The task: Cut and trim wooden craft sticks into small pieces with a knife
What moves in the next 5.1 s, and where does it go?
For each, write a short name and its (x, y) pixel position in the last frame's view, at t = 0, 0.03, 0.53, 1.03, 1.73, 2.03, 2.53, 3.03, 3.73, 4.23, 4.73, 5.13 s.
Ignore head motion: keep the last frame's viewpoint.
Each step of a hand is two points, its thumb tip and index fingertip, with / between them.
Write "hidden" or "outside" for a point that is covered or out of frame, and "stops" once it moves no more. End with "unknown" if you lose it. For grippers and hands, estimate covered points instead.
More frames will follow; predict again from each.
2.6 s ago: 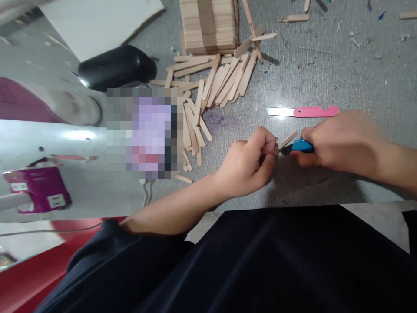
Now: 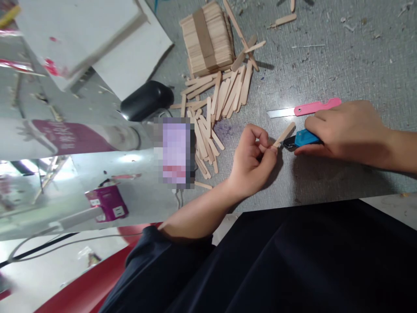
blue utility knife: (308, 137) (308, 137) (308, 139) (308, 137) (312, 119) (310, 127) (309, 129) (309, 128) (321, 122) (329, 149) (338, 146) (345, 147)
wooden craft stick: (284, 136) (284, 136) (285, 136) (286, 136) (279, 136) (281, 122) (278, 119) (277, 115) (278, 96) (288, 113) (297, 117) (298, 125)
left hand: (277, 148)/(268, 151) (278, 149)/(269, 151) (282, 152)/(267, 152) (279, 153)/(263, 152) (275, 145)/(261, 140) (279, 140)/(270, 122) (284, 132)/(278, 139) (289, 129)/(271, 144) (288, 108)/(278, 120) (286, 121)/(295, 120) (294, 125)/(299, 127) (301, 134)/(298, 142)
right hand: (289, 149)/(310, 130) (290, 149)/(311, 130) (290, 149)/(311, 131) (289, 147)/(321, 139) (292, 125)/(301, 114) (291, 138)/(297, 113) (293, 138)/(300, 119) (290, 137)/(300, 120) (293, 143)/(309, 128) (303, 158)/(296, 155) (298, 144)/(300, 147) (290, 142)/(302, 150)

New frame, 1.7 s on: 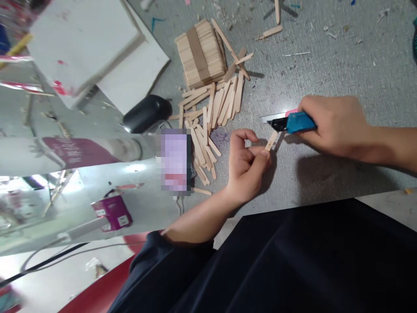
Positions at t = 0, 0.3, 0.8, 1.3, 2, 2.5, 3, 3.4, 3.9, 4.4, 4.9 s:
blue utility knife: (304, 122) (303, 129) (303, 131) (302, 131) (310, 126) (318, 151) (327, 147) (334, 148) (332, 155) (331, 160) (334, 161)
wooden craft stick: (272, 140) (273, 127) (269, 124) (267, 121) (267, 103) (278, 118) (288, 121) (290, 129) (289, 131) (292, 131) (291, 136)
left hand: (268, 149)/(255, 145) (271, 145)/(263, 127) (274, 136)/(271, 143) (280, 134)/(265, 148) (276, 114)/(270, 125) (277, 126)/(287, 124) (285, 129)/(292, 130) (292, 137)/(291, 144) (287, 137)/(285, 145) (291, 137)/(286, 146) (289, 143)/(277, 156)
right hand: (284, 129)/(294, 117) (285, 141)/(291, 116) (287, 141)/(293, 122) (284, 141)/(294, 123) (283, 147)/(299, 131) (292, 161)/(289, 158) (288, 147)/(292, 150) (282, 145)/(294, 152) (274, 146)/(282, 137) (279, 148)/(276, 132) (279, 147)/(284, 131)

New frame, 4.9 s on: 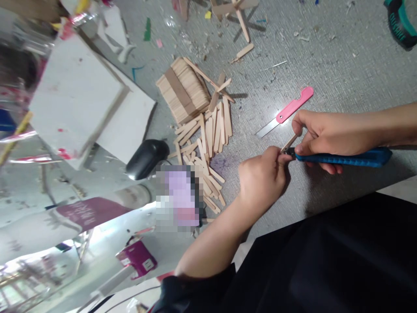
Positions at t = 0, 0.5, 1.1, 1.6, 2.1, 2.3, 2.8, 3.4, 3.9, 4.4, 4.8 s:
blue utility knife: (339, 159) (339, 156) (331, 164) (328, 164) (326, 164) (326, 163) (325, 158) (324, 157) (327, 156) (314, 139) (314, 152)
wooden craft stick: (289, 143) (288, 143) (283, 140) (282, 138) (283, 138) (283, 137) (281, 132) (279, 133) (281, 138) (280, 134) (281, 132)
pink folding knife: (285, 112) (285, 112) (288, 104) (288, 104) (288, 104) (288, 104) (288, 98) stops
left hand: (289, 152)/(280, 166) (291, 156)/(275, 175) (286, 155)/(271, 178) (285, 153)/(272, 177) (286, 153)/(272, 176) (285, 152)/(271, 175) (274, 144)/(272, 166) (272, 141)/(271, 168) (273, 141)/(268, 170) (268, 140)/(271, 166) (270, 142)/(274, 163)
right hand: (280, 159)/(282, 140) (284, 161)/(277, 145) (282, 159)/(273, 124) (282, 160)/(271, 131) (285, 156)/(274, 134) (281, 155)/(272, 129) (287, 155)/(270, 111) (285, 162)/(268, 126) (281, 167)/(297, 144) (294, 154)/(297, 137) (285, 146)/(295, 148)

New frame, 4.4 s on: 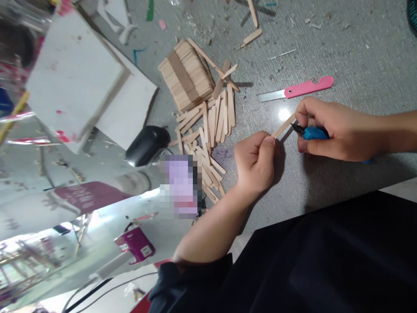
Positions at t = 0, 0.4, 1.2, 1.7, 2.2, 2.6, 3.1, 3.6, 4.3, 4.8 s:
blue utility knife: (319, 134) (318, 147) (318, 128) (320, 131) (331, 145) (329, 147) (322, 138) (317, 135) (305, 131) (305, 136)
wooden craft stick: (284, 127) (285, 125) (287, 125) (290, 125) (290, 125) (289, 122) (292, 132) (289, 150) (294, 137) (297, 142)
left hand: (272, 132)/(273, 159) (274, 134)/(276, 156) (283, 139)/(288, 157) (286, 141)/(278, 160) (287, 140)/(280, 158) (285, 138)/(284, 160) (305, 151)/(289, 158) (283, 130)/(274, 151) (283, 140)/(281, 154) (285, 143)/(284, 155)
right hand: (297, 148)/(302, 130) (289, 139)/(299, 142) (290, 136)/(291, 144) (295, 136)/(297, 150) (286, 140)/(314, 151) (283, 143)/(306, 151) (291, 143)/(302, 150) (298, 144)/(307, 148) (310, 131)/(319, 127) (309, 136)/(318, 130)

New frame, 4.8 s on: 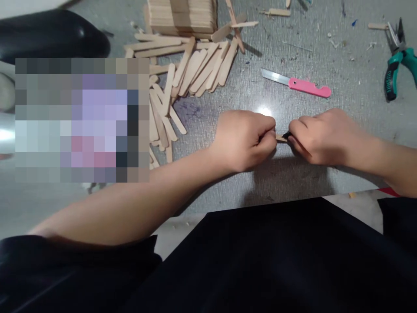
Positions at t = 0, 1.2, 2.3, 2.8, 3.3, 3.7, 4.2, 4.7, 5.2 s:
left hand: (267, 133)/(262, 145) (269, 132)/(268, 144) (270, 132)/(266, 145) (273, 132)/(264, 148) (273, 133)/(261, 149) (272, 129)/(261, 145) (283, 126)/(271, 140) (278, 125)/(268, 138) (276, 126)/(267, 140)
right hand: (292, 136)/(299, 136) (294, 133)/(299, 142) (300, 133)/(300, 142) (310, 135)/(304, 147) (310, 140)/(300, 148) (299, 139)/(299, 141) (290, 135)/(295, 138) stops

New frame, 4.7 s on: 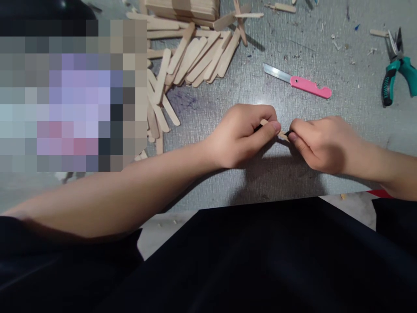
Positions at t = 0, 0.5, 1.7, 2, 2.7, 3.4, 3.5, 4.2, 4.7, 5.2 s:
right hand: (290, 134)/(291, 138) (289, 135)/(292, 138) (290, 137)/(294, 143) (291, 138)/(295, 143) (300, 136)/(300, 142) (301, 138)/(298, 143) (303, 138)/(300, 144) (294, 137)/(295, 142) (286, 135)/(290, 140) (281, 135)/(288, 138)

